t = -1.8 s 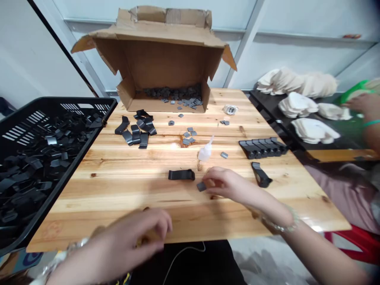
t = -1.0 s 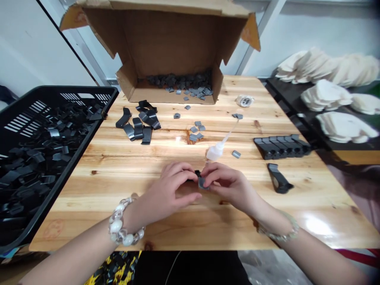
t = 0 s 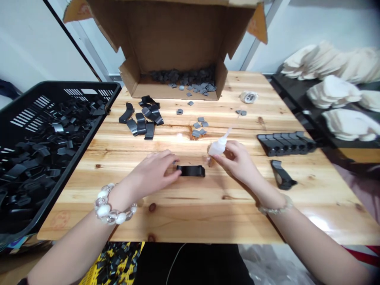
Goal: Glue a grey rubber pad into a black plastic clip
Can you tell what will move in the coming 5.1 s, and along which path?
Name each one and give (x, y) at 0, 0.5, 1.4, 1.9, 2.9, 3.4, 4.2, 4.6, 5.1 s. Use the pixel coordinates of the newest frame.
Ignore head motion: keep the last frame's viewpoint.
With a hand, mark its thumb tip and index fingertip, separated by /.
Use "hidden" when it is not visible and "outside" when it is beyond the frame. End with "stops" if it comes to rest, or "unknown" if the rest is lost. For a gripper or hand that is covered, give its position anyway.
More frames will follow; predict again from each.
black plastic clip: (191, 170) (197, 180) (190, 191) (196, 198) stops
white glue bottle with long nozzle: (218, 147) (253, 135) (248, 144) (251, 154) (251, 159) (251, 161) (252, 162) (248, 162) (248, 162)
left hand: (180, 169)/(179, 162) (190, 183)/(189, 168) (201, 206)/(182, 197) (196, 196)/(181, 206) stops
right hand: (214, 156)/(216, 152) (245, 145)/(248, 137) (244, 147)/(250, 143) (245, 159)/(247, 151) (246, 165)/(250, 153) (246, 167)/(250, 158) (244, 168)/(250, 157) (244, 171)/(247, 157) (244, 171)/(247, 158)

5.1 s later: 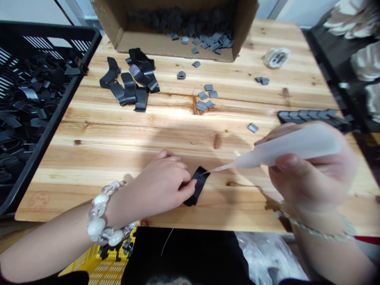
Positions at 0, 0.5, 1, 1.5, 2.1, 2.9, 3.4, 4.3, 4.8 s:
grey rubber pad: hidden hidden hidden hidden (182, 161) (181, 145) (182, 143) (201, 168) (211, 172)
white glue bottle with long nozzle: (295, 146) (298, 145) (299, 145) (296, 141) (273, 119) (234, 127) stops
left hand: (196, 181)/(179, 192) (196, 181)/(179, 192) (196, 180)/(179, 193) (196, 181)/(179, 193) (189, 166)/(193, 168) (185, 149)/(188, 149) (181, 141)/(183, 137) (200, 167)/(199, 159) (190, 170)/(200, 175)
right hand: (275, 158)/(281, 139) (277, 158)/(283, 138) (276, 158)/(281, 139) (278, 149)/(277, 136) (280, 114)/(268, 113) (238, 139)/(250, 124) unknown

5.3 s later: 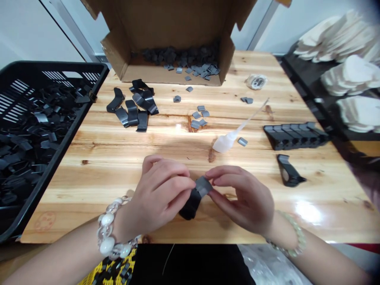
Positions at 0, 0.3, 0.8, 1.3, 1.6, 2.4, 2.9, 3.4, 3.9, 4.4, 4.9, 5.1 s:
black plastic clip: (191, 205) (191, 205) (194, 198) (194, 199) (193, 199) (193, 199) (193, 199) (195, 194) (193, 189) (193, 204) stops
grey rubber pad: (203, 186) (202, 183) (202, 188) (200, 189) (199, 189) (199, 188) (199, 188) (200, 183) (196, 180) (196, 189) stops
left hand: (186, 183)/(193, 188) (192, 185)/(194, 184) (208, 222)/(183, 202) (204, 219)/(185, 206) (204, 219)/(185, 207) (203, 218)/(186, 205) (204, 218)/(184, 207) (207, 214)/(185, 200) (203, 190)/(204, 174) (202, 188)/(197, 186) (201, 187)/(193, 187) (201, 187)/(193, 187)
right hand: (210, 191)/(212, 187) (209, 183)/(204, 182) (204, 186)/(202, 184) (199, 186)/(202, 188) (198, 187)/(202, 189) (198, 186)/(202, 183) (198, 188)/(201, 184) (205, 177)/(199, 178) (202, 179)/(199, 177) (200, 185)/(202, 186) stops

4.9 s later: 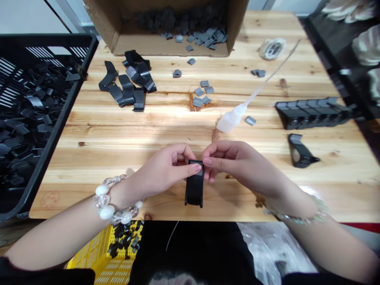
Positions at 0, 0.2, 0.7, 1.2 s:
black plastic clip: (195, 184) (194, 184) (197, 182) (185, 155)
grey rubber pad: (197, 168) (196, 168) (197, 166) (179, 141)
left hand: (203, 166)/(194, 167) (203, 166)/(194, 167) (205, 164)/(194, 165) (188, 139)/(178, 140)
right hand: (201, 163)/(202, 165) (201, 162)/(202, 165) (201, 159)/(204, 162) (191, 177)/(200, 164)

